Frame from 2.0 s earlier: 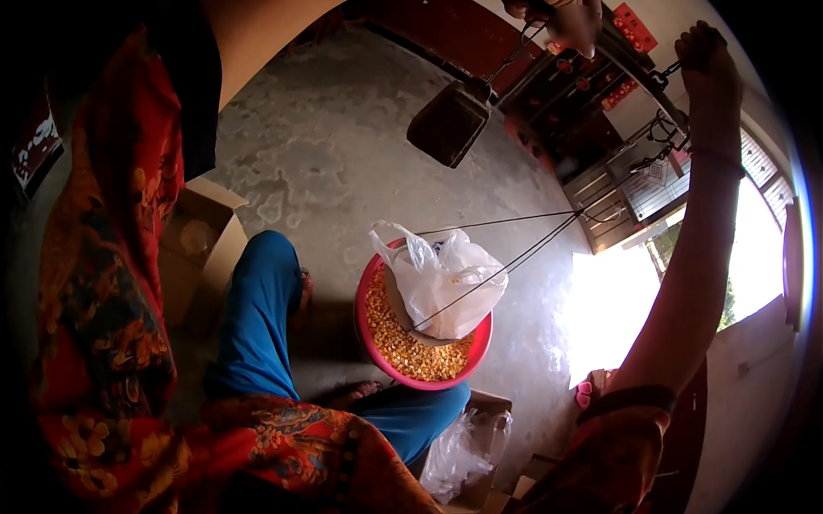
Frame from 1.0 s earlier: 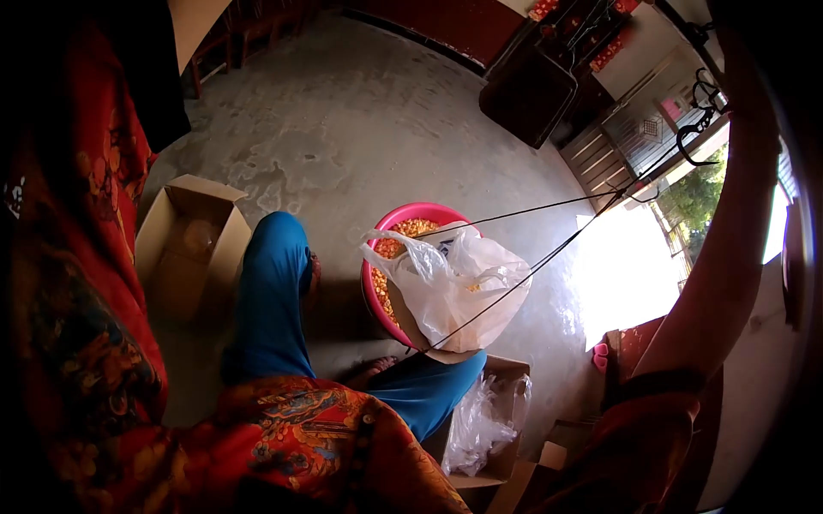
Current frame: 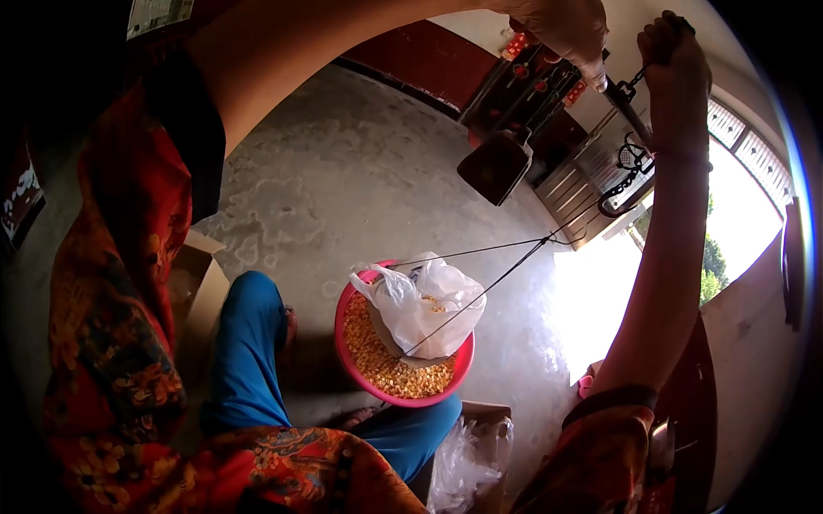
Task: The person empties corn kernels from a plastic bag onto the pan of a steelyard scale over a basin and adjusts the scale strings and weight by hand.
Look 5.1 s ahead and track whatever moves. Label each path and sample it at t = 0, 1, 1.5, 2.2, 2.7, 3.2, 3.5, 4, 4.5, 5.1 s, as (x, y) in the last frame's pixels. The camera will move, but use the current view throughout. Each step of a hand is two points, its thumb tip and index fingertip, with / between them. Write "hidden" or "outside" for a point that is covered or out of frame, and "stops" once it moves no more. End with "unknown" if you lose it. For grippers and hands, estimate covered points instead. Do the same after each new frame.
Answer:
white plastic bag of corn kernels: (428, 308) hidden hidden (417, 292) (407, 291) (413, 298) (413, 301) (451, 296) (438, 314) (440, 313)
wooden steelyard scale beam: (615, 95) hidden hidden hidden (291, 191) (254, 185) (243, 181) (246, 192) (342, 245) (395, 241)
metal counterweight: (495, 167) hidden hidden (378, 239) (342, 257) (287, 226) (281, 238) (271, 242) (343, 288) (389, 283)
round cardboard scale pan with strings: (411, 334) hidden hidden (398, 305) stops

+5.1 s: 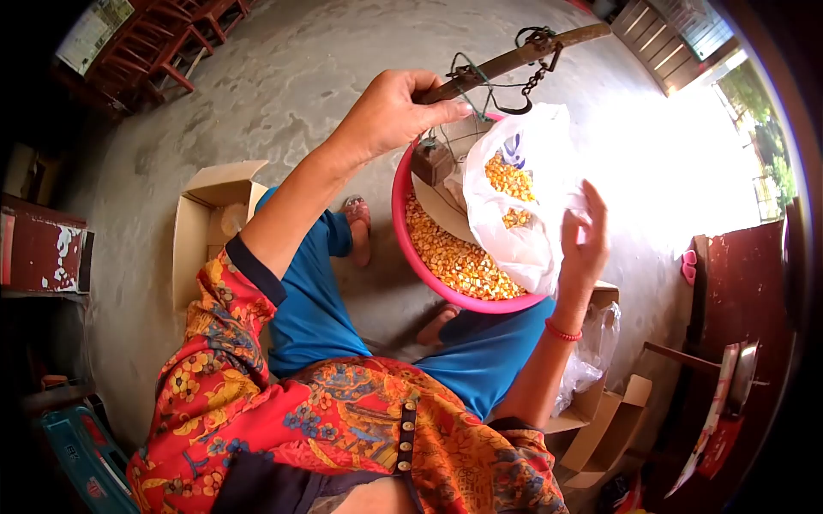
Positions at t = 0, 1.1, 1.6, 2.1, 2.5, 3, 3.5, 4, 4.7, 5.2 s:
white plastic bag of corn kernels: (521, 199) (563, 172) (605, 193) (518, 182) (510, 200) (508, 228) (508, 223) (503, 246) (571, 229) (602, 262)
wooden steelyard scale beam: (431, 96) (422, 122) (416, 133) (406, 141) stops
metal counterweight: (433, 162) (440, 156) (450, 165) (449, 161) stops
left hand: (466, 111)/(450, 112) (491, 122)/(478, 109) (484, 133)/(483, 125) (472, 141)/(476, 119) (488, 220)/(493, 140) (506, 225)/(509, 212) (489, 171)/(493, 161) (606, 159)/(628, 95) (555, 235)/(562, 205) (594, 260)/(605, 231)
right hand: (568, 215)/(587, 186) (610, 183)/(611, 171) (657, 197)/(651, 179) (542, 205)/(553, 183) (541, 249)/(563, 220) (598, 262)/(595, 243) (641, 246)/(646, 219) (556, 194)/(622, 123) (630, 272)/(657, 227) (576, 250)/(607, 231)

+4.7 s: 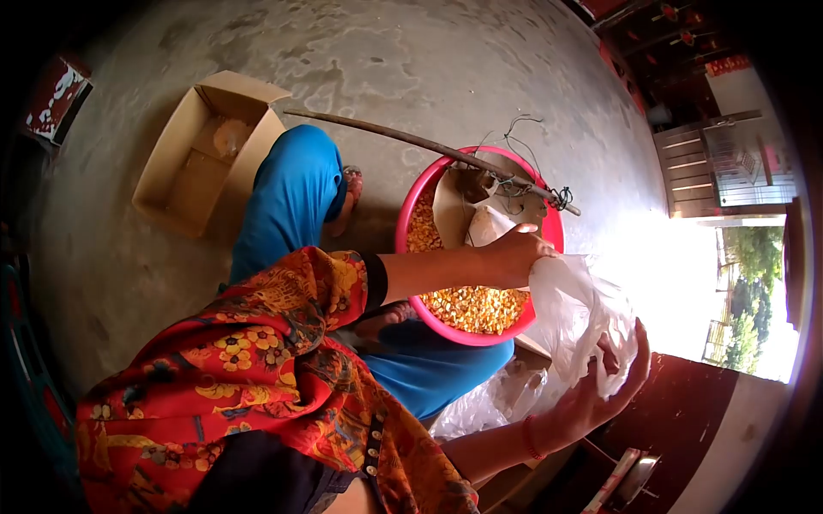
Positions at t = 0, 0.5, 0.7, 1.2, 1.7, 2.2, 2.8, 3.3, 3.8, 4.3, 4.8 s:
white plastic bag of corn kernels: (566, 302) (569, 335) (596, 359) (577, 326) (161, 89) (214, 114) (291, 121) stops
wooden steelyard scale beam: (437, 146) (437, 146) (437, 146) (437, 146) (437, 146) (437, 146) (437, 146) (452, 158) (469, 172) (487, 207) (605, 226)
metal counterweight: (478, 184) (478, 184) (478, 184) (478, 184) (478, 184) (478, 184) (478, 184) (478, 184) (488, 201) (466, 237) (551, 269)
left hand: (538, 295)/(554, 274) (563, 330)/(582, 311) (565, 344)/(615, 286) (550, 345)/(559, 319) (251, 68)/(258, 67) (220, 126)/(208, 127) (325, 81)/(331, 79) (479, 170)/(479, 162) (500, 198)/(502, 181) (510, 230)/(510, 223) (613, 248)/(600, 248)
right hand: (602, 356)/(633, 331) (548, 315)/(580, 311) (576, 320)/(602, 321) (587, 291)/(601, 274) (517, 258)/(508, 246) (467, 252)/(462, 248) (454, 276)/(450, 267) (466, 300)/(464, 291) (473, 285)/(470, 279) (468, 248)/(499, 226) (516, 270)/(532, 207)

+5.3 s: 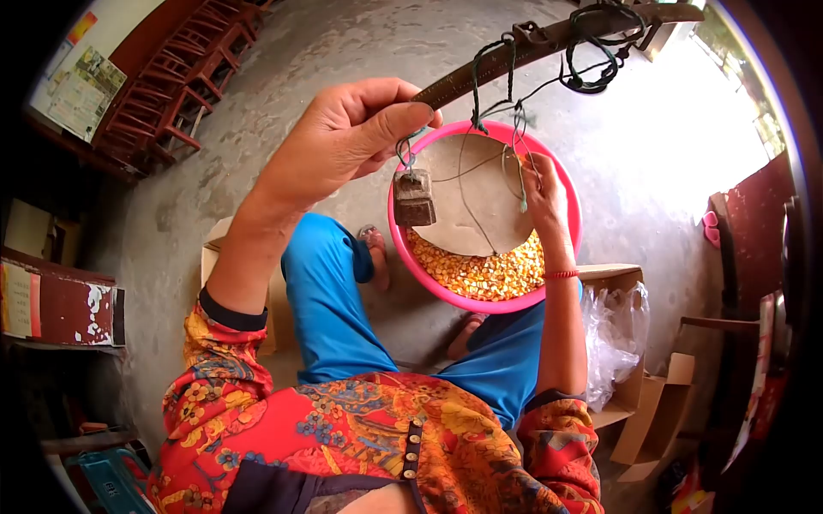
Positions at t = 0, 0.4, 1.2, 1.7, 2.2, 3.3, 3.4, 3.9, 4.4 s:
wooden steelyard scale beam: (418, 105) (405, 118) (412, 101) (397, 138) (394, 140) (393, 129) stops
metal counterweight: (414, 199) (422, 200) (435, 145) (430, 166) stops
round cardboard scale pan with strings: (473, 195) (473, 195) (470, 189) (451, 189) (463, 198) stops
left hand: (426, 110)/(433, 121) (428, 118)/(426, 129) (440, 93)/(436, 100) (429, 128)/(422, 124) (449, 128)/(445, 123) (515, 157)/(526, 153) (515, 161)/(528, 157) (521, 169)/(525, 160) (527, 178)/(526, 176)
right hand: (515, 176)/(522, 159) (492, 154)/(520, 136) (553, 215)/(547, 200) (524, 220)/(513, 213) (506, 224)/(499, 215) (562, 177)/(558, 171) (570, 175)/(565, 168) (575, 173)/(570, 164) (531, 162)/(530, 159)

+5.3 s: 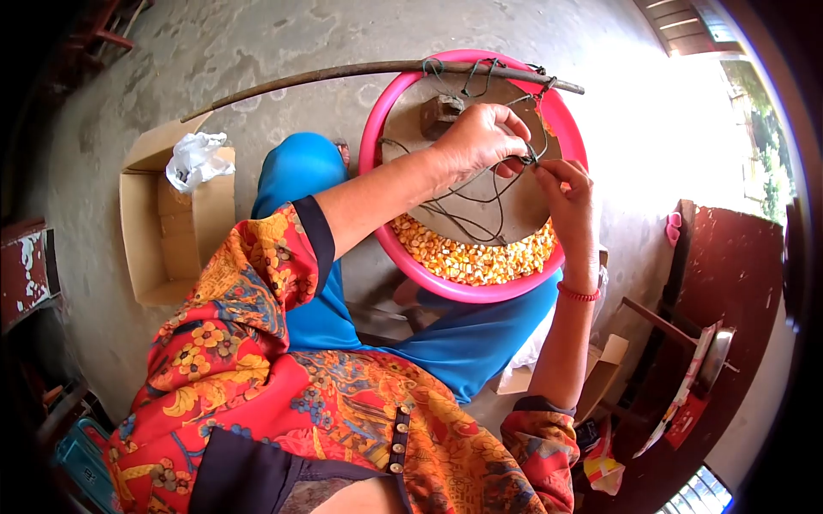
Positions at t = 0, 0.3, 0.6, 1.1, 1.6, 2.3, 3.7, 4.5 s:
left hand: (528, 146)/(526, 143) (527, 159)/(529, 155) (535, 153)/(545, 151) (536, 147)/(548, 146) (538, 145)/(534, 141) (541, 150)/(540, 151) (552, 126)/(555, 130) (566, 145)/(567, 155)
right hand: (542, 168)/(539, 166) (542, 168)/(541, 164) (549, 162)/(549, 156) (550, 157)/(539, 156) (547, 153)/(543, 154) (541, 162)/(547, 159) (547, 150)/(543, 147) (559, 173)/(545, 183)

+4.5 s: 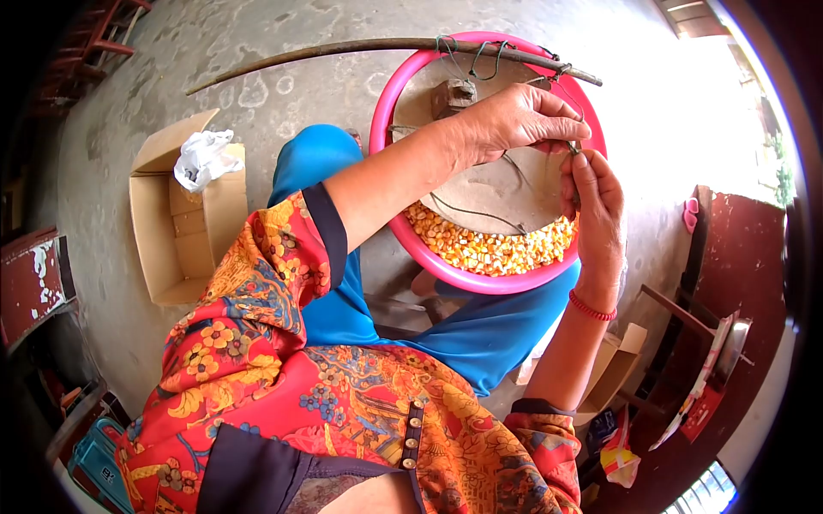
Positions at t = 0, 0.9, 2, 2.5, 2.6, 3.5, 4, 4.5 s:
left hand: (584, 127)/(586, 137) (573, 111)/(573, 131) (563, 159)/(565, 167) (568, 141)/(573, 159) (568, 142)/(572, 159) (611, 110)/(611, 110) (596, 68)/(593, 68) (602, 89)/(608, 83)
right hand: (578, 156)/(564, 167) (573, 176)/(560, 184) (606, 157)/(575, 168) (587, 136)/(579, 129) (593, 129)/(585, 128) (581, 132)/(574, 119) (592, 85)/(571, 74) (585, 87)/(569, 78)

